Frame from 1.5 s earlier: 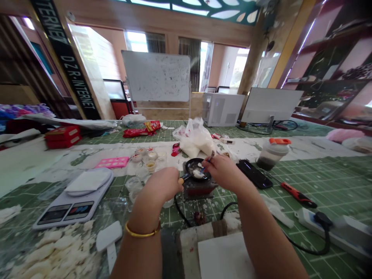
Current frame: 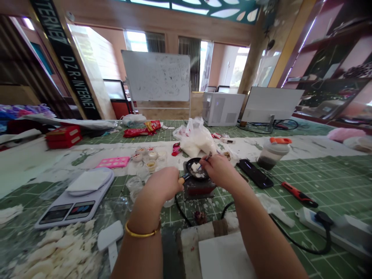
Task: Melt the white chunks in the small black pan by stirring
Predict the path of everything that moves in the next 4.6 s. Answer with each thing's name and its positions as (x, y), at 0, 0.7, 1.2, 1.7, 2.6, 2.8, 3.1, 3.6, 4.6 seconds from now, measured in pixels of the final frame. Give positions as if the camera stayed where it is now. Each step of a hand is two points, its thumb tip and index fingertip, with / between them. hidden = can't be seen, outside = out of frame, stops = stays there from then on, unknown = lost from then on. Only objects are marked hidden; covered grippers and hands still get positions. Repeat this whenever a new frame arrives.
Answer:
thin blue stirring spoon: (202, 164) (202, 163) (209, 162) (203, 163) (209, 160) (206, 161) (208, 161) stops
right hand: (204, 161)/(204, 166) (203, 161)/(203, 167) (206, 160)/(206, 167) (203, 161)/(203, 167) (207, 157)/(208, 164) (205, 159)/(205, 166) (205, 158)/(204, 165) (205, 160)/(205, 166) (214, 150)/(215, 157)

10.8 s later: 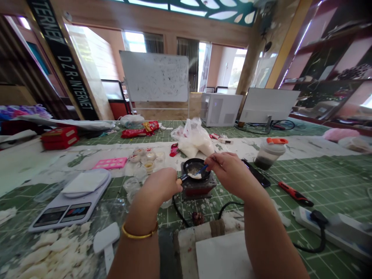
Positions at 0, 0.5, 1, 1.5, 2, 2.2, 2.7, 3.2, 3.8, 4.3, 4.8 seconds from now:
thin blue stirring spoon: (204, 168) (205, 165) (210, 166) (207, 166) (202, 165) (202, 163) (207, 165) (214, 172) (206, 164) (204, 169) (201, 165)
right hand: (208, 159)/(207, 168) (209, 158)/(209, 166) (212, 156)/(212, 165) (211, 156)/(212, 166) (208, 157)/(208, 166) (207, 156)/(206, 164) (210, 157)/(209, 165) (217, 159)/(219, 171) (211, 157)/(210, 164) (208, 160)/(208, 166) (207, 161)/(206, 167)

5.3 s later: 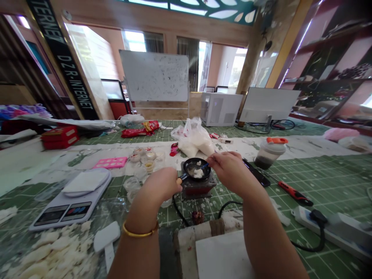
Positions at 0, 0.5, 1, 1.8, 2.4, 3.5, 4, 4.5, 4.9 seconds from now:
thin blue stirring spoon: (206, 165) (200, 168) (206, 165) (205, 167) (205, 167) (206, 166) (208, 159) (203, 167) (204, 167)

